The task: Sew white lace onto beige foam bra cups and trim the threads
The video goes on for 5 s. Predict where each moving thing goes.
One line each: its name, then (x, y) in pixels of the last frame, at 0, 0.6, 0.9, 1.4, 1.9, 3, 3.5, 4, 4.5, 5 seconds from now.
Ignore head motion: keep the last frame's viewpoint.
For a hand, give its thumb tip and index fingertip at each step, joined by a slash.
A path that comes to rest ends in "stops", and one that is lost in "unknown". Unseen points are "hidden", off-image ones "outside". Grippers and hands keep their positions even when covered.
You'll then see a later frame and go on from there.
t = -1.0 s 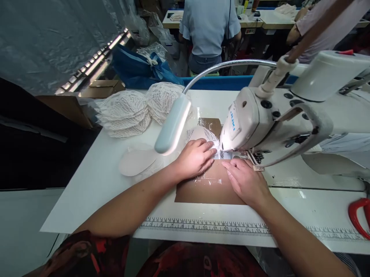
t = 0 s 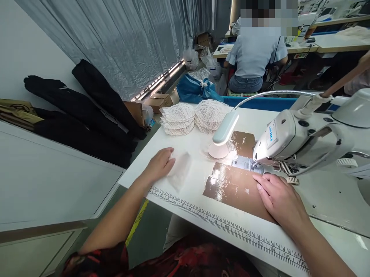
beige foam bra cup with white lace: (178, 168) (239, 188) (242, 189) (240, 192) (233, 178) (234, 173) (234, 172) (234, 168) (234, 163) (234, 160)
left hand: (176, 158)/(173, 159) (240, 173)/(246, 166) (246, 174)/(247, 171) (245, 183)/(251, 170) (241, 173)/(249, 170) (243, 176)/(249, 172) (244, 177)/(254, 174) (243, 173)/(253, 171) (245, 170)/(251, 166) (240, 173)/(248, 171)
right hand: (261, 184)/(254, 176) (256, 192)/(250, 190) (254, 189)/(252, 188) (255, 185)/(252, 173) (258, 180)/(253, 171) (262, 183)/(251, 171) (262, 182)/(250, 172) (261, 182)/(251, 173) (261, 181)/(249, 169) (262, 184)/(249, 171)

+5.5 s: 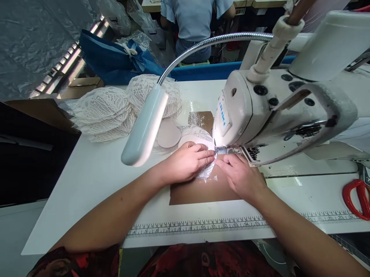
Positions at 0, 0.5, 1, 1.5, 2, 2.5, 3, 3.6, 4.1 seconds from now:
left hand: (204, 166)/(216, 160) (210, 171)/(214, 156) (209, 168)/(205, 168) (208, 168)/(204, 170) (208, 169)/(206, 171) (208, 175)/(215, 172) (207, 174)/(216, 171) (208, 168)/(215, 159) (208, 169)/(216, 159)
right hand: (232, 168)/(216, 162) (233, 169)/(218, 159) (232, 172)/(220, 167) (228, 173)/(215, 167) (228, 177)/(217, 175) (229, 178)/(218, 177) (233, 176)/(219, 173) stops

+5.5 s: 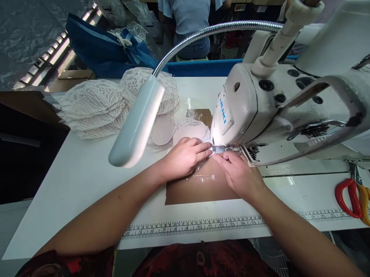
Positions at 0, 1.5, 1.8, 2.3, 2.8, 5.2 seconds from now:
beige foam bra cup with white lace: (191, 138) (199, 158) (198, 160) (195, 164) (196, 164) hidden
left hand: (202, 157)/(212, 153) (205, 158)/(193, 167) (206, 160)/(192, 167) (207, 166)/(196, 172) (206, 174)/(211, 168) unknown
right hand: (229, 166)/(213, 155) (221, 166)/(214, 156) (219, 163)/(216, 165) (219, 169)/(217, 173) (223, 177)/(218, 176) (259, 193)/(250, 178)

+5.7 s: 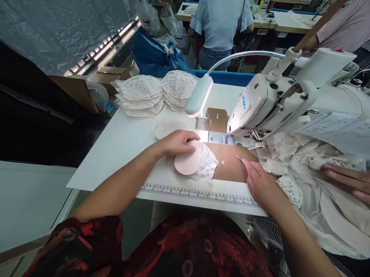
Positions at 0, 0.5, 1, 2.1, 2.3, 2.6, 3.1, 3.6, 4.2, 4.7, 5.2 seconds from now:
beige foam bra cup with white lace: (171, 129) (171, 129) (171, 129) (171, 129) (171, 129) (171, 129) (171, 129) (171, 129) (171, 129) (183, 132) (188, 153)
beige foam bra cup with white lace: (191, 160) (193, 166) (192, 169) (192, 172) (192, 172) (200, 171) (204, 172) (207, 171) (205, 172) (204, 171) (227, 179)
small dark thread snips: (242, 162) (235, 159) (216, 153) (211, 155) (218, 151) (220, 154) (218, 155) (222, 156) (219, 158) (218, 164) (227, 157)
left hand: (196, 149)/(200, 142) (203, 153)/(202, 153) (206, 155)/(209, 156) (211, 161)/(205, 166) (210, 160)/(209, 164) (199, 162)/(207, 158) (206, 157)/(213, 148) (211, 162)/(210, 160) (214, 159)/(215, 161) (194, 131)/(192, 128) (201, 137)/(197, 140)
right hand: (249, 175)/(241, 160) (235, 163)/(227, 154) (213, 157)/(208, 150) (209, 158)/(208, 158) (212, 155)/(212, 151) (212, 160)/(213, 160) (209, 160)/(211, 159) (214, 161)/(215, 162) (215, 161)/(212, 158) (213, 166)/(207, 156) (216, 160)/(217, 159)

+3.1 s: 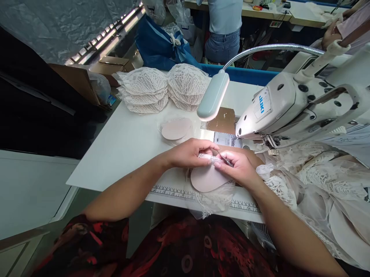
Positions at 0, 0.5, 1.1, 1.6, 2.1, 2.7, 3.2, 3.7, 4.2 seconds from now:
beige foam bra cup with white lace: (176, 129) (176, 129) (176, 129) (190, 131) (194, 154) (204, 169) (206, 170) (209, 171) (208, 173)
beige foam bra cup with white lace: (209, 177) (213, 176) (211, 177) (210, 175) (234, 186) stops
small dark thread snips: (225, 159) (229, 161) (227, 162) (225, 168) (235, 162) (232, 157) (231, 156) (226, 156) (223, 156)
left hand: (213, 162)/(221, 151) (218, 167)/(216, 164) (221, 164)/(222, 165) (201, 132)/(198, 128) (208, 139)/(204, 142) (219, 162)/(220, 152) (222, 160)/(222, 161) (223, 161)/(214, 164) (224, 164)/(213, 164)
right hand: (216, 164)/(217, 162) (221, 165)/(221, 166) (222, 166)/(218, 162) (219, 171)/(213, 159) (223, 165)/(223, 163) (222, 159)/(225, 166) (229, 159)/(223, 152) (223, 160)/(220, 158) (221, 160)/(220, 159)

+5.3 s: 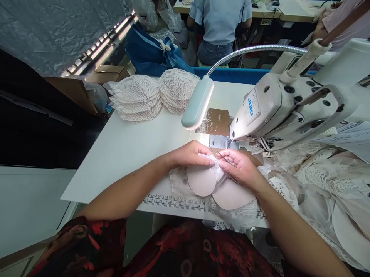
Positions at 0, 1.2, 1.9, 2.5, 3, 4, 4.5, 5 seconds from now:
beige foam bra cup with white lace: (202, 178) (202, 181) (199, 170) (202, 173) (206, 169) (182, 173) (115, 78) (131, 89)
beige foam bra cup with white lace: (233, 193) (232, 194) (233, 196) (232, 197) (234, 198) (208, 186) (170, 83) (178, 83)
small dark thread snips: (224, 158) (218, 158) (224, 154) (228, 155) (230, 154) (237, 184) hidden hidden
left hand: (217, 164)/(216, 165) (218, 169)/(209, 170) (201, 156)/(201, 156) (213, 162)/(211, 161) (201, 163)/(206, 158) (173, 168)/(179, 163) (120, 89)/(119, 76) (160, 137)/(164, 122)
right hand: (219, 162)/(217, 159) (217, 160)/(217, 163) (217, 159)/(219, 165) (220, 158)/(218, 160) (221, 157)/(219, 154) (225, 186)/(214, 181) (172, 97)/(163, 84) (273, 212)/(258, 191)

